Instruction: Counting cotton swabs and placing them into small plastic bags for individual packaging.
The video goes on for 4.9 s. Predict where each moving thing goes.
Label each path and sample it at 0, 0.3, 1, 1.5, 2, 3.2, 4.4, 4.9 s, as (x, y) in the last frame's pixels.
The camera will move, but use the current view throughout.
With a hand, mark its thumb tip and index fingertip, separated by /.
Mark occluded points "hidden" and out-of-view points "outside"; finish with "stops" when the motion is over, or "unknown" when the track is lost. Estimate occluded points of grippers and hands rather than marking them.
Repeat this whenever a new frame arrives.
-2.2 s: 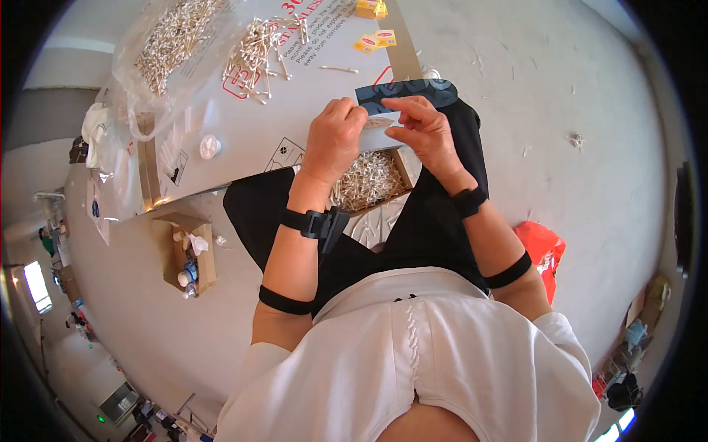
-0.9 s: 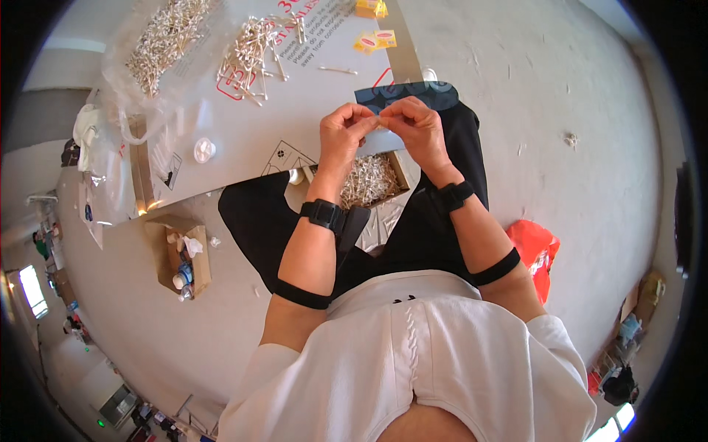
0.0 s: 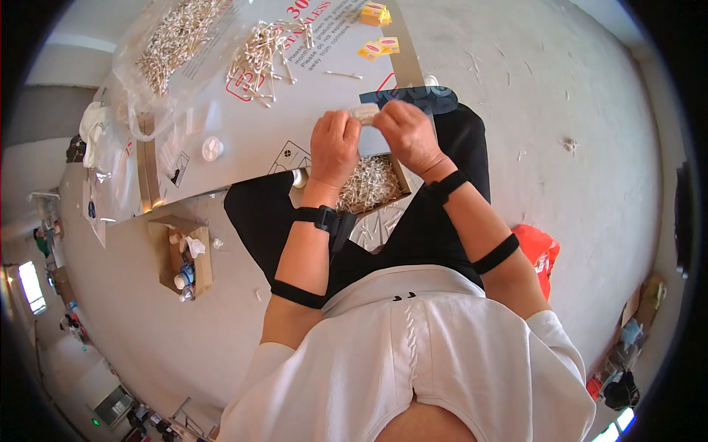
small clear bag of cotton swabs with yellow label: (364, 114) (362, 121) (358, 121) (359, 162) (372, 176) (351, 212) (394, 213) (415, 184)
left hand: (355, 130)/(355, 128) (365, 160)/(364, 135) (371, 165)/(371, 125) (346, 149)/(349, 140) (347, 183)/(349, 180) (317, 201)/(318, 200) (374, 208)/(372, 200) (396, 246)/(382, 214)
right hand: (381, 129)/(384, 126) (379, 154)/(379, 150) (379, 148)/(380, 145) (380, 148)/(383, 144) (395, 198)/(396, 188) (428, 187)/(435, 165) (413, 209)/(432, 206) (413, 204)/(405, 177)

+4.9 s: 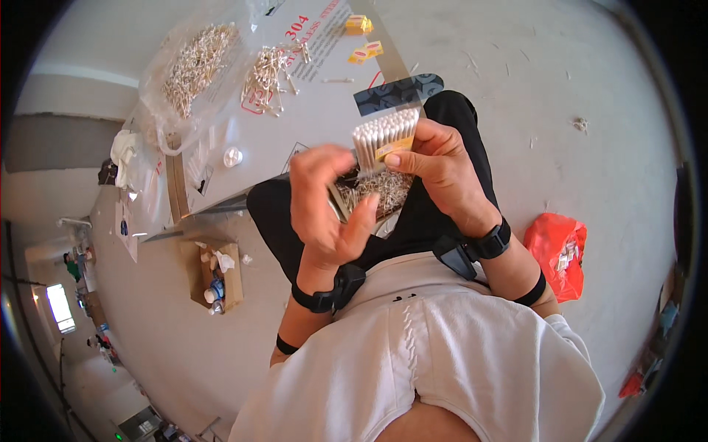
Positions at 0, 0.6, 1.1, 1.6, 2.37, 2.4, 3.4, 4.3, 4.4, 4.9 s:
small clear bag of cotton swabs with yellow label: (386, 139) (382, 165) (381, 164) (379, 163) (386, 165) (387, 163) (365, 152) (372, 172) (373, 175) (381, 175)
left hand: (374, 193)/(350, 158) (405, 179)/(396, 148) (404, 178)/(396, 150) (399, 176)/(392, 147) (363, 166)/(380, 139) (366, 165)/(379, 139) (377, 162)/(366, 142) (378, 173)/(351, 179) (378, 176)/(354, 183) (388, 185)/(363, 172)
right hand: (387, 156)/(376, 135) (384, 167)/(372, 139) (383, 166)/(373, 140) (382, 166)/(373, 142) (393, 134)/(378, 124) (395, 132)/(378, 125) (384, 163)/(379, 146) (400, 174)/(399, 169) (401, 178)/(403, 172) (410, 157)/(407, 154)

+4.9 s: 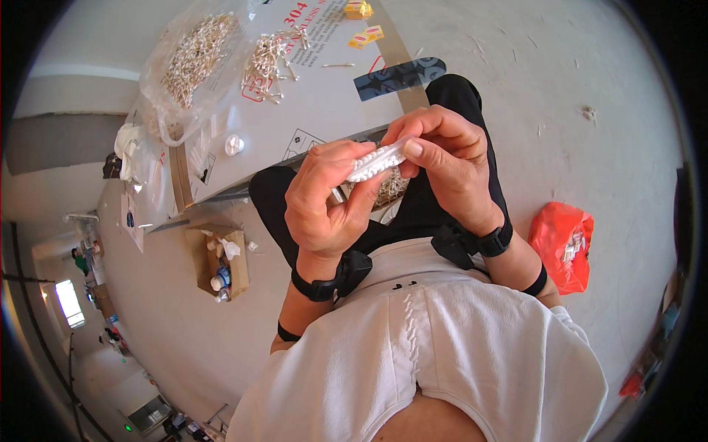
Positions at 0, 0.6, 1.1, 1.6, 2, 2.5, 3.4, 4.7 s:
small clear bag of cotton swabs with yellow label: (376, 161) (382, 160) (554, 177) hidden hidden hidden hidden hidden
single wooden cotton swab: (337, 65) (337, 65) (337, 65) (337, 65) (337, 65) (338, 67) (312, 76) (312, 76)
left hand: (384, 171)/(356, 158) (388, 168)/(355, 157) (388, 156)/(393, 137) (381, 165)/(385, 151) (353, 168)/(348, 157) (327, 78)/(323, 73) (294, 92)/(289, 91) (280, 137)/(275, 136)
right hand: (406, 143)/(402, 140) (409, 153)/(407, 147) (557, 185)/(555, 186) (541, 189)/(543, 185) (437, 130)/(433, 128) (356, 136)/(357, 141) (364, 124)/(363, 129) (317, 116)/(318, 97)

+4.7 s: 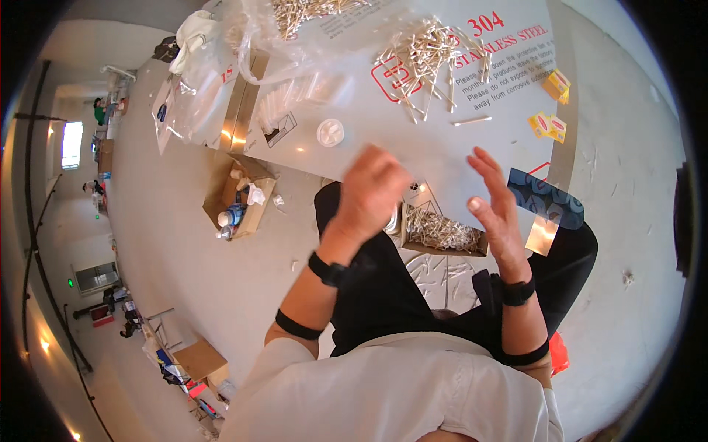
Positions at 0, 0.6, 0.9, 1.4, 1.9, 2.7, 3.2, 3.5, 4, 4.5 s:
empty small clear zip bag: (426, 199) (445, 215) (466, 211) (499, 224) (510, 247) (530, 249) (532, 248) (534, 249) (538, 244) (560, 241)
left hand: (404, 180)/(402, 180) (423, 200)/(422, 196) (337, 126)/(330, 125) (352, 121)/(348, 122) (494, 240)/(494, 237) (517, 248)/(507, 250) (516, 248)/(510, 253) (519, 249)/(511, 254) (518, 246)/(511, 248) (529, 241)/(550, 242)
right hand: (466, 201)/(474, 166) (457, 209)/(454, 211) (471, 216)/(473, 200) (498, 229)/(504, 213) (498, 248)/(507, 228) (525, 247)/(517, 251) (527, 246)/(522, 248) (527, 247)/(522, 252) (527, 249)/(522, 255) (527, 254)/(527, 255)

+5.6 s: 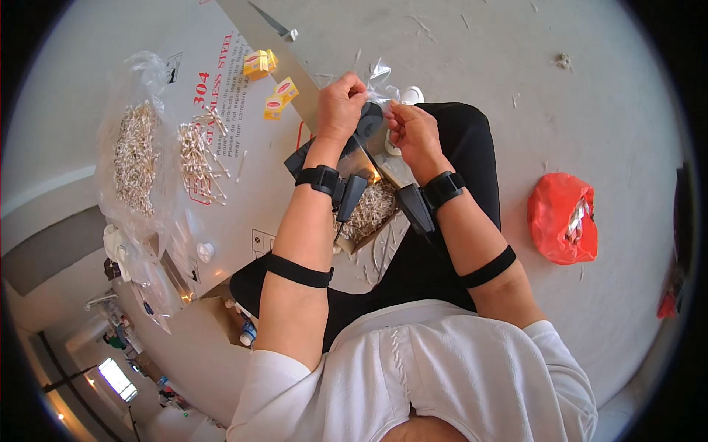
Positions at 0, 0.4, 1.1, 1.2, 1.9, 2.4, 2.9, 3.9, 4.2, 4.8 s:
empty small clear zip bag: (377, 93) (382, 92) (355, 127) (353, 127) (354, 126) stops
single wooden cotton swab: (241, 167) (241, 167) (241, 167) (241, 167) (241, 167) (257, 179) (274, 191) stops
small bunch of wooden cotton swabs: hidden hidden hidden hidden hidden hidden (217, 190) (266, 175) stops
left hand: (365, 93)/(361, 91) (366, 91)/(363, 90) (339, 117)/(339, 114) (331, 122)/(330, 119) (256, 186)/(249, 186) (278, 183)/(272, 183) (226, 187)/(219, 197) (250, 191)/(245, 190) (256, 171)/(246, 169) (287, 234)/(284, 234)
right hand: (392, 102)/(390, 109) (393, 105)/(394, 107) (356, 144)/(363, 149) (350, 147)/(358, 150) (347, 158)/(356, 162) (290, 177)/(277, 166) (289, 177)/(285, 175) (290, 184)/(289, 182) stops

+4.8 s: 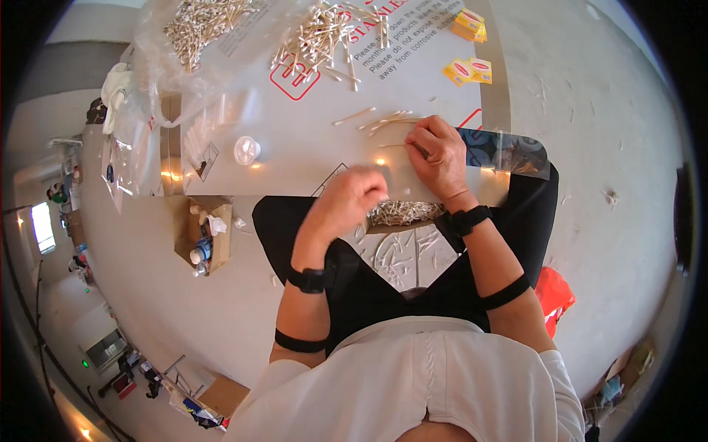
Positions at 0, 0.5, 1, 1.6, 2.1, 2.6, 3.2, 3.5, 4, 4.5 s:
left hand: (383, 194)/(378, 192) (362, 109)/(362, 105) (339, 81)/(323, 86) (346, 80)/(333, 88) (360, 73)/(354, 77) (358, 141)/(355, 137) (364, 85)/(357, 82) (345, 79)/(343, 78) (391, 69)/(395, 61) (349, 88)/(350, 66)
right hand: (413, 146)/(415, 143) (416, 145)/(423, 122) (419, 145)/(421, 129) (420, 146)/(422, 133) stops

